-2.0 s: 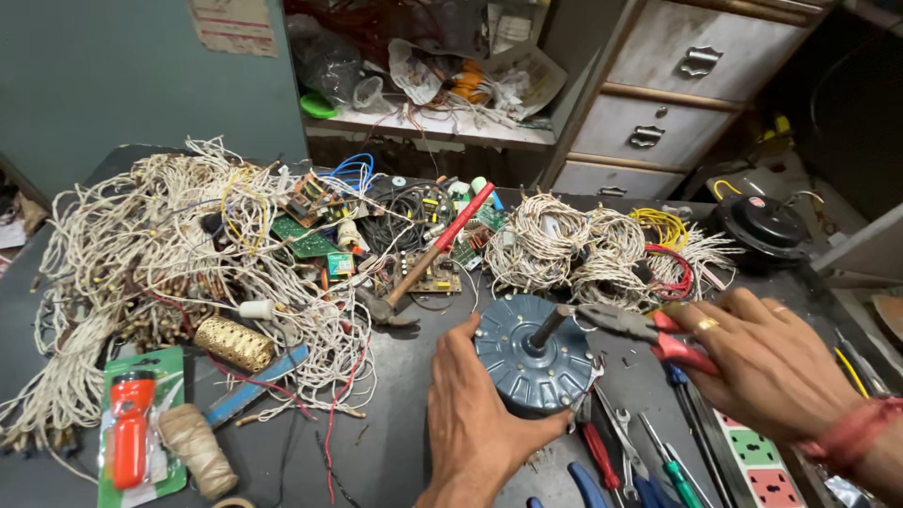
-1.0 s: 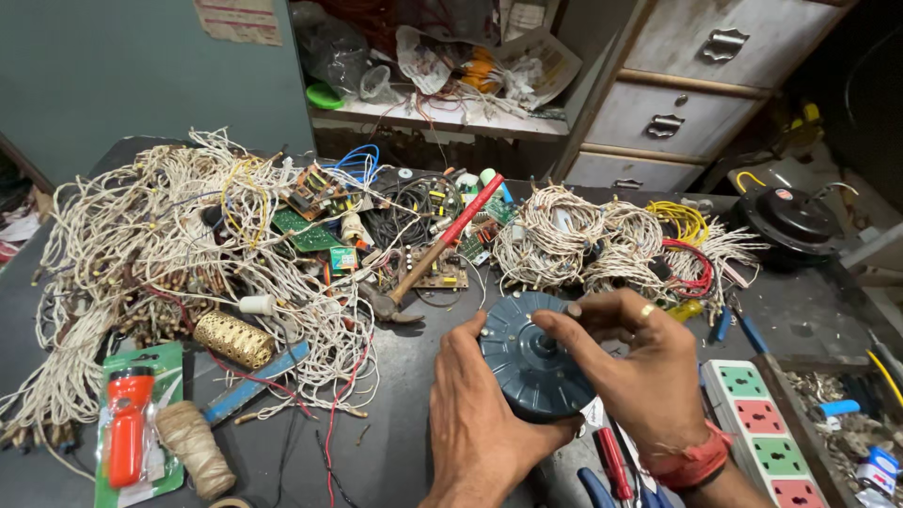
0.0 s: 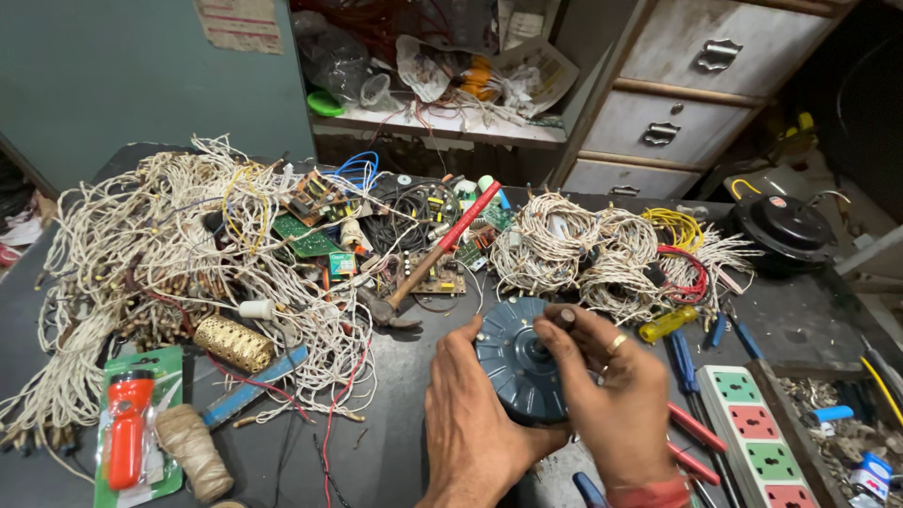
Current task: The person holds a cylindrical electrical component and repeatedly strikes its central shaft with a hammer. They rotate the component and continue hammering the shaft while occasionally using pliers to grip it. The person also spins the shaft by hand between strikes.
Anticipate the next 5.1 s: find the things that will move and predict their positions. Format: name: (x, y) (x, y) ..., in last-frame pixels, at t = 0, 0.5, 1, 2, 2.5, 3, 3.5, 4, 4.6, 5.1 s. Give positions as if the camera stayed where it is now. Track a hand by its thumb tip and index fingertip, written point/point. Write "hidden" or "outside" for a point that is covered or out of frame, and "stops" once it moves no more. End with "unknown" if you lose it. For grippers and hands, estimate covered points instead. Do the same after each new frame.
red-handled pliers: (677, 440) (677, 440) (677, 440) (678, 383) (699, 315) (634, 396) (634, 396) (634, 396) (634, 396) (649, 378)
right hand: (554, 333)/(557, 308) (560, 340)/(544, 320) (604, 249)/(581, 329) (688, 424)/(712, 384) (685, 390)/(699, 322) (644, 376)/(661, 335) (560, 333)/(554, 306) (554, 347)/(535, 315) (553, 340)/(561, 313) (655, 413)/(662, 371)

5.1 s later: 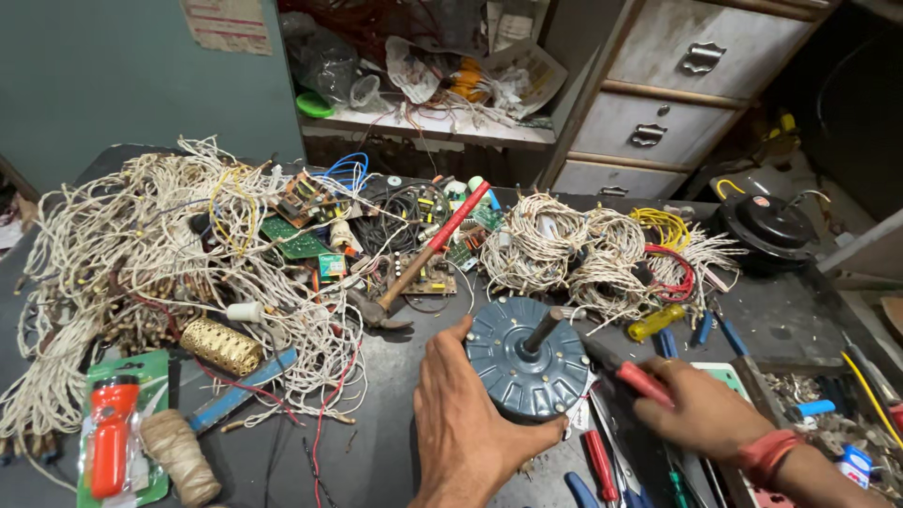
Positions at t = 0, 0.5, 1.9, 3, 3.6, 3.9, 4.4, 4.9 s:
red-handled pliers: (635, 375) (631, 308) (616, 335) (604, 378) (603, 369) (596, 387) (602, 385) (623, 361)
left hand: (561, 421)/(464, 317) (557, 418)/(463, 316) (565, 413)/(464, 319) (566, 415)/(463, 319) (560, 401)/(459, 312) (568, 405)/(464, 312) (561, 418)/(463, 315) (567, 409)/(468, 318)
right hand: (641, 410)/(648, 369) (659, 340)/(621, 262) (641, 374)/(616, 296) (610, 412)/(630, 370) (594, 406)/(626, 349) (592, 462)/(632, 352) (639, 451)/(633, 348) (652, 425)/(647, 368)

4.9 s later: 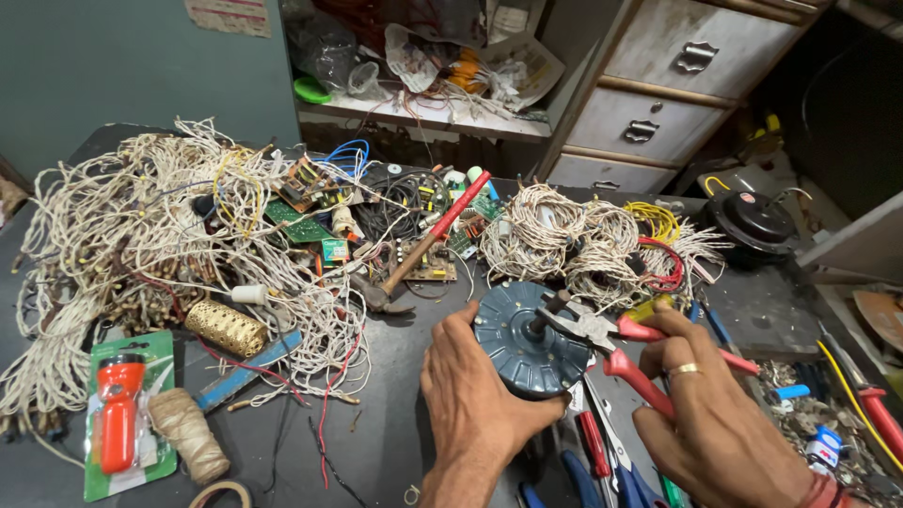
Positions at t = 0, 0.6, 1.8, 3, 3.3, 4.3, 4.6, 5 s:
red-handled pliers: (621, 346) (669, 395) (622, 401) (622, 401) (622, 401) (620, 408) (619, 409) (679, 358)
right hand: (646, 407)/(641, 353) (686, 447)/(675, 407) (552, 312)/(543, 290) (539, 257)/(549, 323) (547, 237)/(531, 283) (551, 334)/(556, 302) (640, 464)/(643, 402) (679, 385)/(668, 384)

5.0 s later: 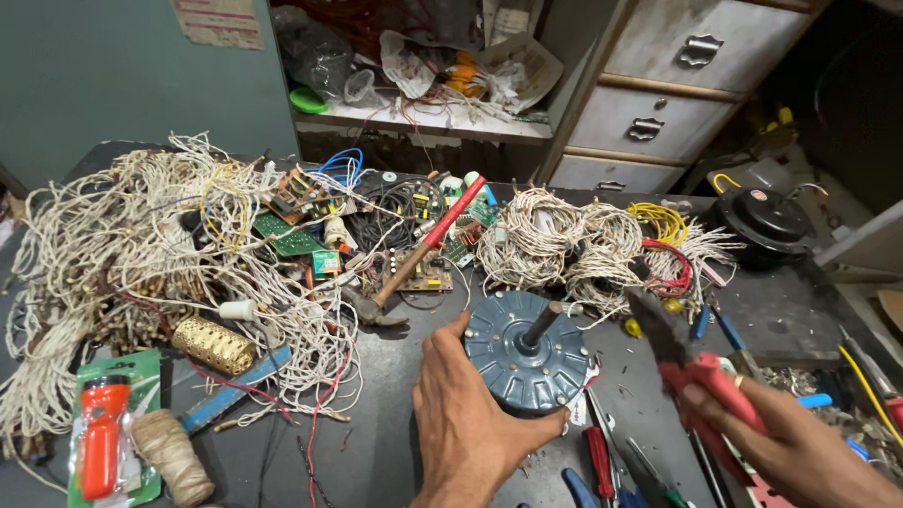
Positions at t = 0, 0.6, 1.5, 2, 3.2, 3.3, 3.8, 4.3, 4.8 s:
red-handled pliers: (689, 373) (621, 310) (599, 296) (594, 380) (616, 422) (616, 422) (616, 422) (616, 422) hidden
right hand: (690, 400)/(679, 398) (661, 333)/(609, 262) (631, 316)/(595, 254) (597, 446)/(634, 360) (540, 323)/(526, 303) (539, 320)/(536, 299) (544, 333)/(538, 305) (542, 320)/(540, 297) (584, 358)/(581, 323)

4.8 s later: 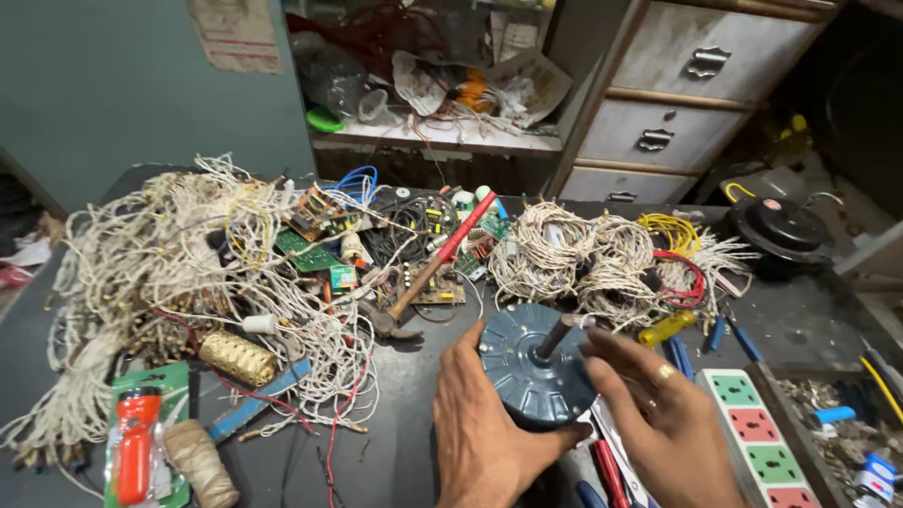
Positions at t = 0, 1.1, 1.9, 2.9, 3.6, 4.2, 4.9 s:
blue-grey electric motor with shaft: (538, 365) (550, 371) (520, 353) (538, 364) (588, 380) (567, 376) (565, 372)
claw hammer with red and wood handle: (429, 270) (429, 270) (429, 270) (429, 270) (451, 279) (728, 295) (700, 351)
left hand: (583, 428)/(475, 318) (565, 345)/(571, 329) (631, 284)/(585, 350) (643, 332)/(587, 341) (566, 372)/(567, 352) (615, 438)/(483, 327) (605, 431)/(489, 324)
right hand: (599, 370)/(596, 336) (555, 401)/(561, 366) (537, 377)/(548, 350) (567, 383)/(558, 357) (497, 267)/(467, 239) (739, 349)/(736, 313) (738, 410)/(739, 345)

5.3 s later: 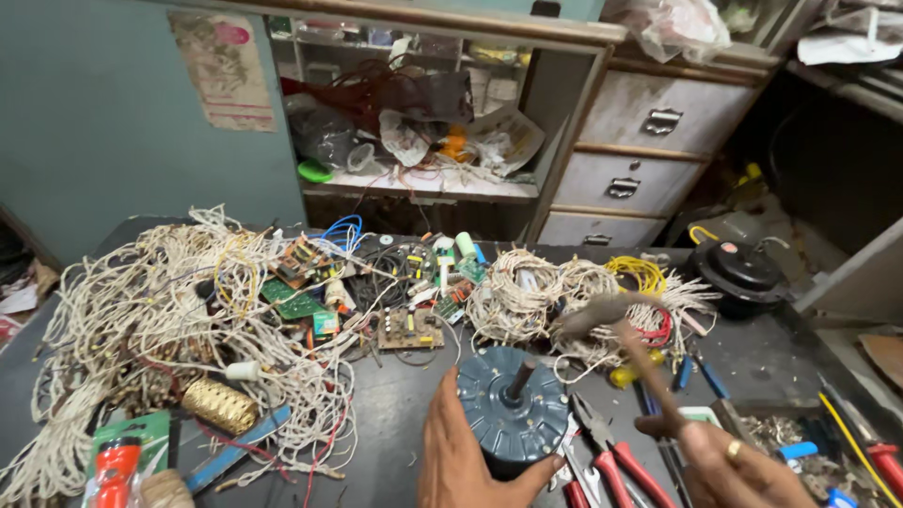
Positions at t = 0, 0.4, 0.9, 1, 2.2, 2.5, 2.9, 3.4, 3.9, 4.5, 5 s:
claw hammer with red and wood handle: (655, 388) (639, 405) (634, 400) (645, 387) (635, 407) (623, 408) (611, 413) (613, 408) (639, 390) (628, 408) (590, 432)
left hand: (548, 460)/(443, 362) (545, 456)/(447, 359) (541, 458)/(446, 357) (540, 461)/(450, 357) (552, 460)/(441, 344) (538, 455)/(458, 349) (546, 443)/(454, 350) (548, 459)/(444, 343) (527, 455)/(441, 342) (535, 443)/(442, 343) (548, 453)/(447, 342)
right hand: (681, 438)/(643, 426) (675, 435)/(614, 438) (670, 417)/(644, 432) (684, 408)/(640, 418) (669, 440)/(645, 426) (665, 443)/(639, 427) (657, 444)/(632, 427) (648, 434)/(607, 415) (650, 428)/(635, 427) (663, 438)/(640, 418) (634, 456)/(621, 435)

